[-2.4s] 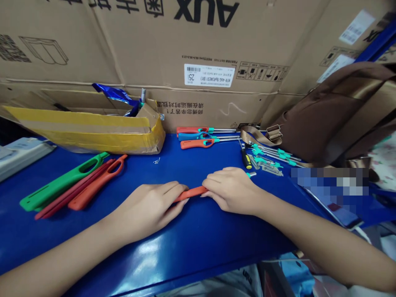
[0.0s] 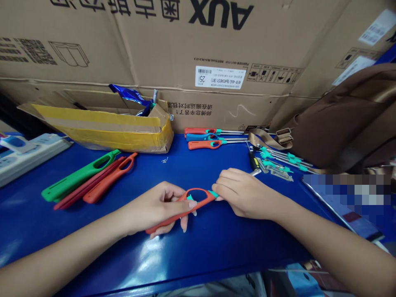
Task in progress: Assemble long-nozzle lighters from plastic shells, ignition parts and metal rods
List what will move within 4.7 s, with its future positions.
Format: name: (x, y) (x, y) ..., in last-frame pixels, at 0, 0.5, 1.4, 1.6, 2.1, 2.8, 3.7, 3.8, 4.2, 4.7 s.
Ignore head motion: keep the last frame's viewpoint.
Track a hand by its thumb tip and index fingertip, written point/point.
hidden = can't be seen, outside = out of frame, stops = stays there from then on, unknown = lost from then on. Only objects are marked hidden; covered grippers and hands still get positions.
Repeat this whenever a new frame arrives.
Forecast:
orange long-nozzle lighter: (192, 205) (191, 203) (201, 181) (200, 181) (201, 179) (208, 182) (210, 184) stops
black and yellow screwdriver: (254, 161) (254, 161) (254, 161) (254, 161) (254, 161) (254, 161) (254, 154) (255, 150) (221, 159) (186, 153)
left hand: (202, 202)/(190, 224) (202, 202)/(189, 222) (190, 190)/(190, 181) (189, 188)/(190, 177) (194, 185)/(187, 182) (195, 190)/(192, 177) (188, 191)/(191, 181) (189, 192)/(191, 182) (190, 195)/(196, 182) (187, 196)/(196, 184)
right hand: (220, 192)/(215, 194) (218, 192)/(214, 194) (222, 179)/(221, 180) (221, 179)/(221, 179) (218, 175)/(220, 179) (217, 177)/(219, 185) (251, 158)/(254, 146) (252, 151)/(255, 144) (229, 157)/(224, 155) (198, 155)/(195, 150)

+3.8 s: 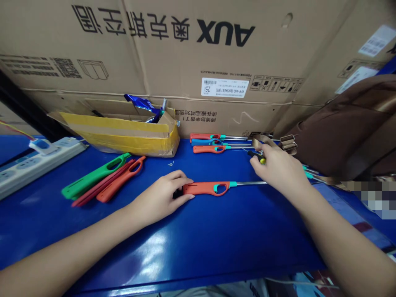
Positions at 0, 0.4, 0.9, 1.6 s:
orange long-nozzle lighter: (215, 188) (218, 189) (216, 190) (224, 193)
black and yellow screwdriver: (258, 155) (224, 164) (191, 157) (227, 151)
left hand: (193, 195)/(196, 185) (194, 197)/(200, 185) (192, 198)/(200, 187) (199, 205)/(205, 191)
right hand: (255, 156)/(258, 150) (233, 162)/(228, 160) (203, 159)/(200, 155) (245, 129)/(238, 139)

